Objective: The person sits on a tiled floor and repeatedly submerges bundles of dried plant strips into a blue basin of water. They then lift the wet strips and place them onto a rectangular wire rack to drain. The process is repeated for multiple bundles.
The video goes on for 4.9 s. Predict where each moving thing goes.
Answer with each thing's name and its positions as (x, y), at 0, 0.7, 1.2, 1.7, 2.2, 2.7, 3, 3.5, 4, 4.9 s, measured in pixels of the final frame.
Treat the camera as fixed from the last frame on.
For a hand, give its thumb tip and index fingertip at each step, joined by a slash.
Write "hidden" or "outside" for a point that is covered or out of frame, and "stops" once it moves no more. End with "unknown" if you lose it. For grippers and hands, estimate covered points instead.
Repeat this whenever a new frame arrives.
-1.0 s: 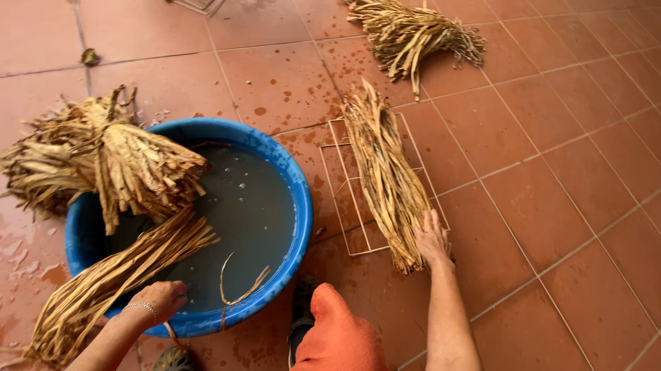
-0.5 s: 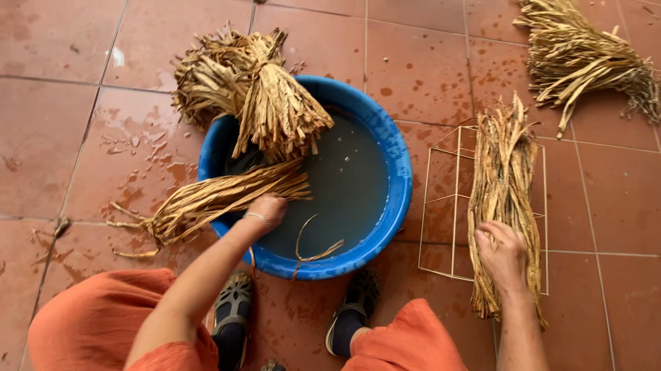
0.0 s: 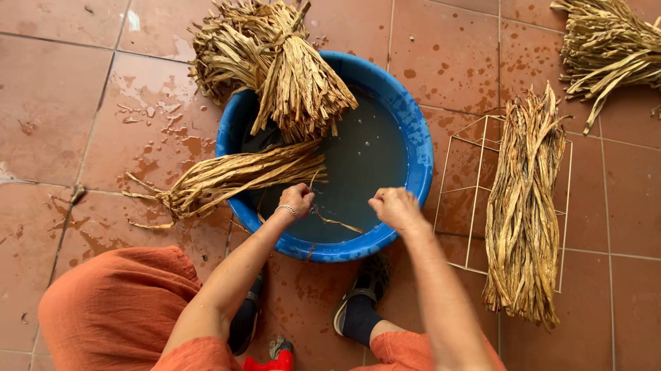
thin tan plant strip: (326, 220) (328, 229) (348, 195) (362, 198) (404, 213) (423, 196) (381, 194) (367, 235) (360, 231) (380, 209)
thin tan plant strip: (259, 214) (259, 214) (259, 214) (259, 214) (259, 214) (254, 194) (315, 197) (349, 213) (351, 194) (380, 210)
left hand: (314, 194)/(312, 195) (303, 217)/(303, 211) (349, 189)/(351, 188) (361, 203)/(363, 208) (369, 232)/(371, 236) (283, 210)/(277, 204) (317, 213)/(327, 212) (341, 229)/(343, 225) (355, 192)/(356, 198) (321, 224)/(321, 232)
right hand: (371, 201)/(375, 202) (364, 188)/(361, 185) (356, 182)/(351, 178) (381, 177)/(373, 181) (469, 174)/(465, 171) (451, 161)/(441, 166) (372, 191)/(371, 195) (363, 181)/(356, 179) (369, 173)/(357, 177) (489, 175)/(476, 171)

